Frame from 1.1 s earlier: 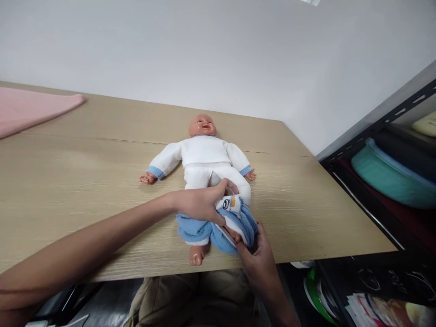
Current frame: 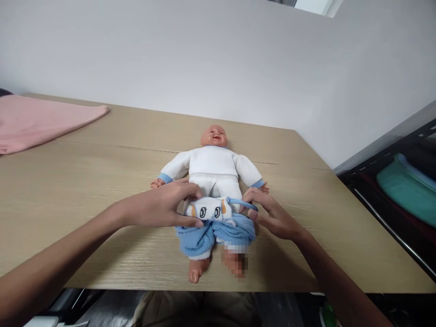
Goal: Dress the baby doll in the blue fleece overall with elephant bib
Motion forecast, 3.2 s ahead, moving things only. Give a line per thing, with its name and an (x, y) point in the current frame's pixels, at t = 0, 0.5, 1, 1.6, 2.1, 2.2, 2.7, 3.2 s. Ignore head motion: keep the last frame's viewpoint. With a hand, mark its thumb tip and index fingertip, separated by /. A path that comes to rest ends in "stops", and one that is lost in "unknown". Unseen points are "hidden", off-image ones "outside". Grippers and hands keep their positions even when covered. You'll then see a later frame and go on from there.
blue fleece overall with elephant bib: (217, 225) (216, 214) (216, 202) (220, 198) (218, 191) stops
left hand: (203, 223)/(199, 205) (196, 201)/(192, 199) (198, 170)/(193, 173) (196, 175)/(193, 178) unknown
right hand: (243, 209)/(243, 212) (241, 190)/(238, 189) (231, 175)/(236, 179) (237, 175)/(234, 177) (240, 165)/(234, 165) (240, 166)/(236, 166) (231, 159)/(231, 161) (241, 166)/(234, 164)

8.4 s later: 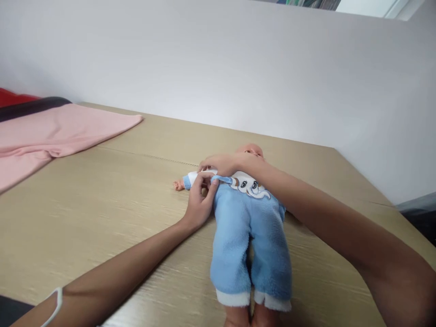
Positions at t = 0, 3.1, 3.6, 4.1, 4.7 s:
left hand: (219, 179)/(217, 177) (226, 167)/(223, 170) (227, 163)/(227, 169) (229, 176)/(227, 173) (230, 180)/(231, 172)
right hand: (212, 177)/(200, 175) (245, 170)/(241, 167) (244, 175)/(243, 177) (250, 175)/(249, 175) (274, 186)/(271, 189)

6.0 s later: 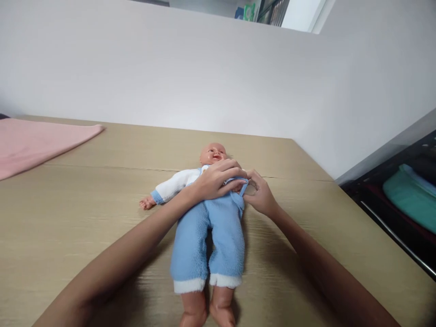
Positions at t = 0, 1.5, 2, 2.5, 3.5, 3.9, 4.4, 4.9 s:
left hand: (245, 182)/(247, 180) (228, 166)/(229, 165) (223, 170)/(229, 166) (228, 168)/(230, 165) (182, 183)/(184, 184) (238, 169)/(235, 167) (235, 172)/(237, 170) (231, 166)/(232, 167)

